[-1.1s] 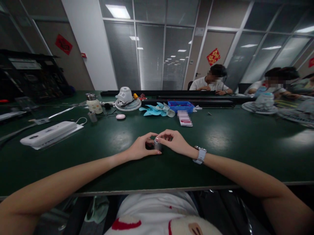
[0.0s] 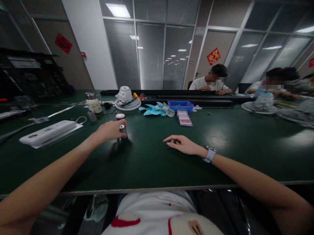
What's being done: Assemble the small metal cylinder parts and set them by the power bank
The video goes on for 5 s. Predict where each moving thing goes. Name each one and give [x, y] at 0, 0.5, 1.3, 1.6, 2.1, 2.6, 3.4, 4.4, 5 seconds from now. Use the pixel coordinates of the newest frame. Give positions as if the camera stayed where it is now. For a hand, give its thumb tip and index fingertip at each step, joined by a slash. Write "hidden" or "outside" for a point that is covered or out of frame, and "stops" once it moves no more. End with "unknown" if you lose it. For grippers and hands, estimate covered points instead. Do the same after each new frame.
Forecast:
small gray metal cylinder: [123, 131] [110, 130] [86, 128] [86, 128] [86, 128] [86, 128] [153, 138] [156, 143] [110, 127]
right hand: [168, 144]/[164, 142] [169, 142]/[165, 140] [175, 132]/[172, 133] [174, 132]/[172, 132] [174, 132]/[172, 131] [173, 132]/[172, 132] [164, 136]/[161, 132] [166, 147]/[164, 146] [165, 147]/[162, 147]

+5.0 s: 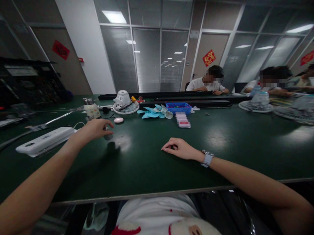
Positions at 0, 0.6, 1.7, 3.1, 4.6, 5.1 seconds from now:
small gray metal cylinder: [108, 133] hidden hidden [112, 133] [154, 146] [102, 134]
right hand: [165, 151]/[162, 150] [168, 142]/[163, 142] [171, 141]/[168, 139] [168, 143]/[166, 141] [164, 146]/[162, 146] [165, 146]/[160, 146]

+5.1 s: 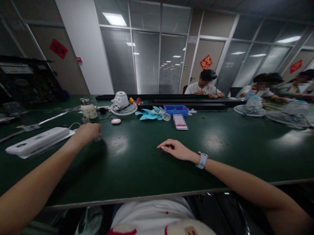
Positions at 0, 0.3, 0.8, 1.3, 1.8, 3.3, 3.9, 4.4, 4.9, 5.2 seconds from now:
small gray metal cylinder: [98, 135] [94, 135] [85, 134] [85, 134] [85, 134] [128, 137] [153, 148] [159, 146] [157, 147] [141, 139]
right hand: [162, 148]/[158, 148] [163, 145]/[158, 145] [168, 137]/[164, 138] [168, 138]/[164, 139] [168, 138]/[164, 139] [166, 140]/[162, 141] [153, 145]/[153, 145] [227, 127]/[220, 122] [192, 135]/[187, 130] [171, 147]/[167, 143]

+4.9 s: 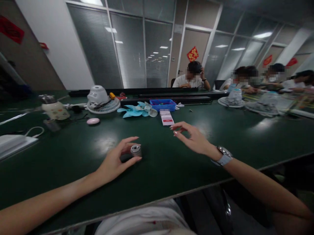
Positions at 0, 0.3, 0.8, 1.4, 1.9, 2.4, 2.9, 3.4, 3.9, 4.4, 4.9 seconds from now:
small gray metal cylinder: [136, 151] [119, 142] hidden hidden [35, 134] stops
small gray metal cylinder: [52, 125] [52, 125] [52, 125] [87, 135] [124, 145] [131, 146] [131, 142] [127, 142] [78, 138] [64, 139] [64, 139]
left hand: [138, 160]/[137, 140] [124, 144]/[125, 135] [56, 128]/[34, 124] [61, 121]/[51, 119] [125, 149]/[116, 131] [135, 150]/[124, 135] [135, 147]/[129, 135] [130, 147]/[131, 139] [81, 136]/[76, 131] [146, 155]/[153, 149] [102, 130]/[111, 125]
right hand: [176, 133]/[171, 128] [155, 147]/[150, 143] [157, 147]/[152, 143] [157, 147]/[152, 143] [141, 148]/[136, 143] [129, 144]/[129, 143] [147, 152]/[145, 150] [146, 151]/[143, 148] [148, 152]/[144, 147] [149, 132]/[146, 134] [149, 135]/[147, 136]

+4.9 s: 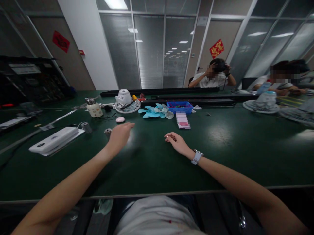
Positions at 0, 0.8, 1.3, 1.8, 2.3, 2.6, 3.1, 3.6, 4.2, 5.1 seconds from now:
small gray metal cylinder: [108, 134] [108, 134] [111, 135] [152, 143] [158, 147] [155, 146] [127, 131] [101, 127] stops
left hand: [131, 129]/[137, 126] [109, 128]/[109, 127] [114, 133]/[110, 129] [155, 148]/[155, 137] [161, 154]/[161, 144] [159, 153]/[159, 142] [130, 131]/[131, 127] [138, 132]/[136, 120] [157, 148]/[161, 147] [104, 119]/[101, 118]
right hand: [167, 137]/[165, 138] [168, 142]/[166, 140] [167, 142]/[165, 139] [162, 144]/[159, 139] [160, 139]/[159, 139] [166, 150]/[164, 148] [166, 145]/[163, 143] [173, 133]/[169, 135] [174, 132]/[172, 134] [174, 133]/[172, 134]

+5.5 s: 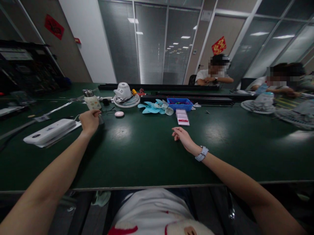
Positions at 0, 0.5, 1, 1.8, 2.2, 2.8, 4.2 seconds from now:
small gray metal cylinder: [100, 119] [100, 120] [143, 131] [158, 142] [158, 142] [106, 121] [105, 123]
left hand: [101, 113]/[99, 111] [103, 115]/[98, 113] [145, 133]/[143, 121] [161, 149]/[158, 133] [161, 148]/[162, 138] [113, 118]/[109, 115] [105, 113]/[107, 111]
right hand: [173, 129]/[172, 130] [173, 129]/[172, 130] [169, 132]/[168, 132] [163, 131]/[161, 131] [167, 148]/[165, 145] [167, 152]/[164, 139] [176, 131]/[175, 127]

